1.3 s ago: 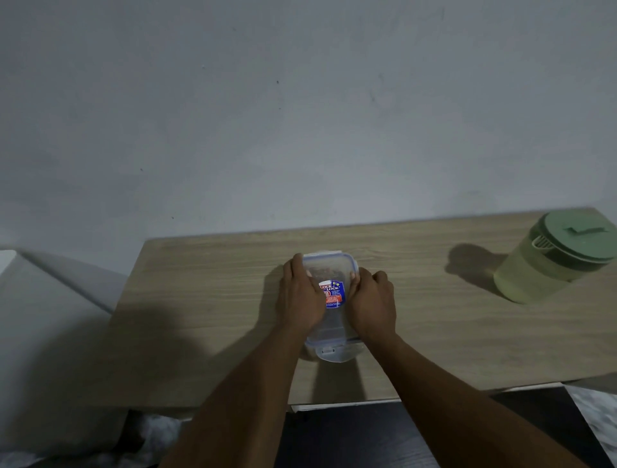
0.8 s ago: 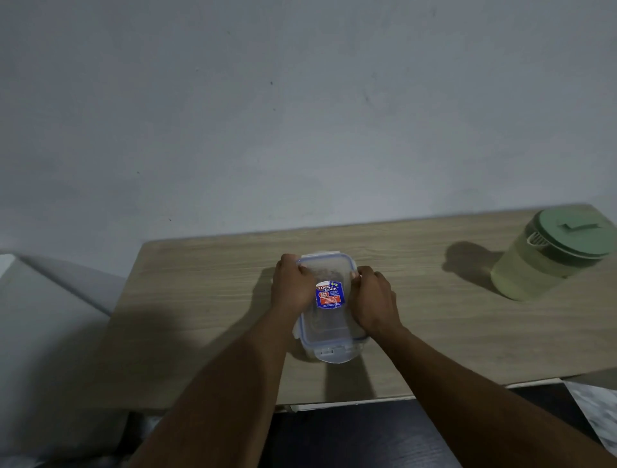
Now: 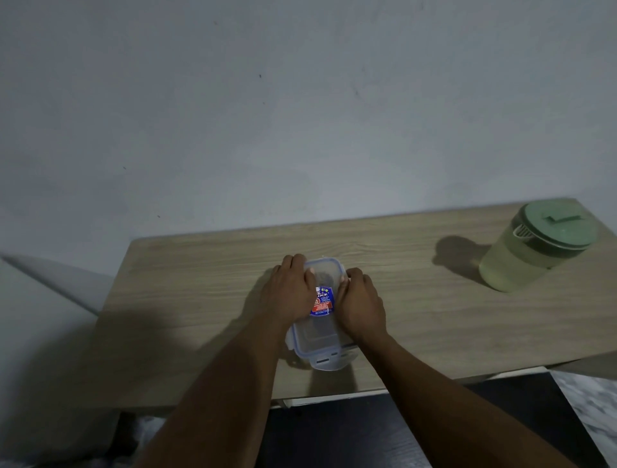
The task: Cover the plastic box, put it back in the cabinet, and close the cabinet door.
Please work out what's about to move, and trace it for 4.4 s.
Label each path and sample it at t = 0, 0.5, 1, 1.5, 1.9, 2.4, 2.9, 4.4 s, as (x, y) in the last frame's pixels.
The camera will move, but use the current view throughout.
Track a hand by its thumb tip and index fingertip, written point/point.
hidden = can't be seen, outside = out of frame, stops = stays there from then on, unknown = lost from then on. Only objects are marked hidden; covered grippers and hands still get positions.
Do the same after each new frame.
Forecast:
clear plastic box with labeled lid: (322, 313) (325, 313) (325, 311) (331, 305) (348, 307) (348, 305) (347, 304) outside
left hand: (310, 267)/(303, 259) (307, 264)/(299, 261) (300, 309)/(284, 286) (299, 306)/(281, 296) (350, 344)/(310, 273) (355, 339)/(317, 275) (348, 322)/(309, 280) outside
right hand: (343, 277)/(346, 280) (343, 272)/(347, 288) (329, 266)/(333, 276) (361, 285)/(388, 287) (375, 287)/(392, 297) (377, 285)/(392, 293) (374, 283)/(393, 292) outside

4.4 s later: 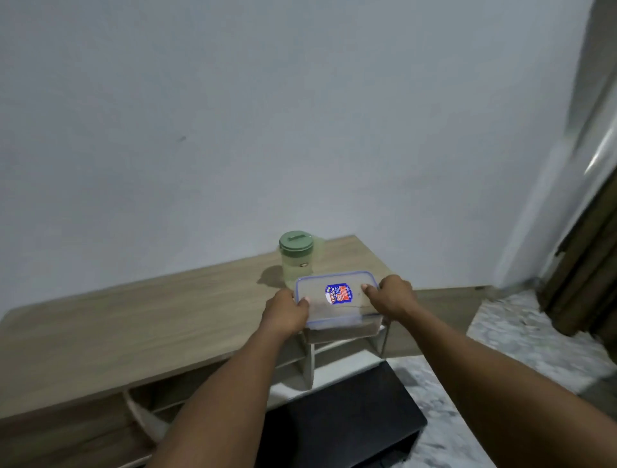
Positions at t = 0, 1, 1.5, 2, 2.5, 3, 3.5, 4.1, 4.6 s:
clear plastic box with labeled lid: (338, 302) (402, 339) (369, 339) (352, 325) stops
wooden cabinet door: (442, 315) (442, 315) (442, 315) (442, 315) (442, 315) (442, 315) (441, 315) (446, 323) (441, 362)
left hand: (305, 297)/(297, 300) (381, 332)/(370, 332) (354, 340)/(349, 341) (339, 330)/(337, 339) (355, 363)/(349, 330) (369, 360)/(367, 331) (436, 308)/(435, 279) (438, 311)/(435, 291) (431, 329)/(434, 311)
right hand: (361, 284)/(377, 299) (420, 329)/(430, 341) (383, 328)/(386, 333) (372, 317)/(374, 322) (367, 349)/(363, 323) (382, 333)/(380, 318) (457, 289)/(460, 284) (463, 291)/(468, 300) (460, 335)/(465, 350)

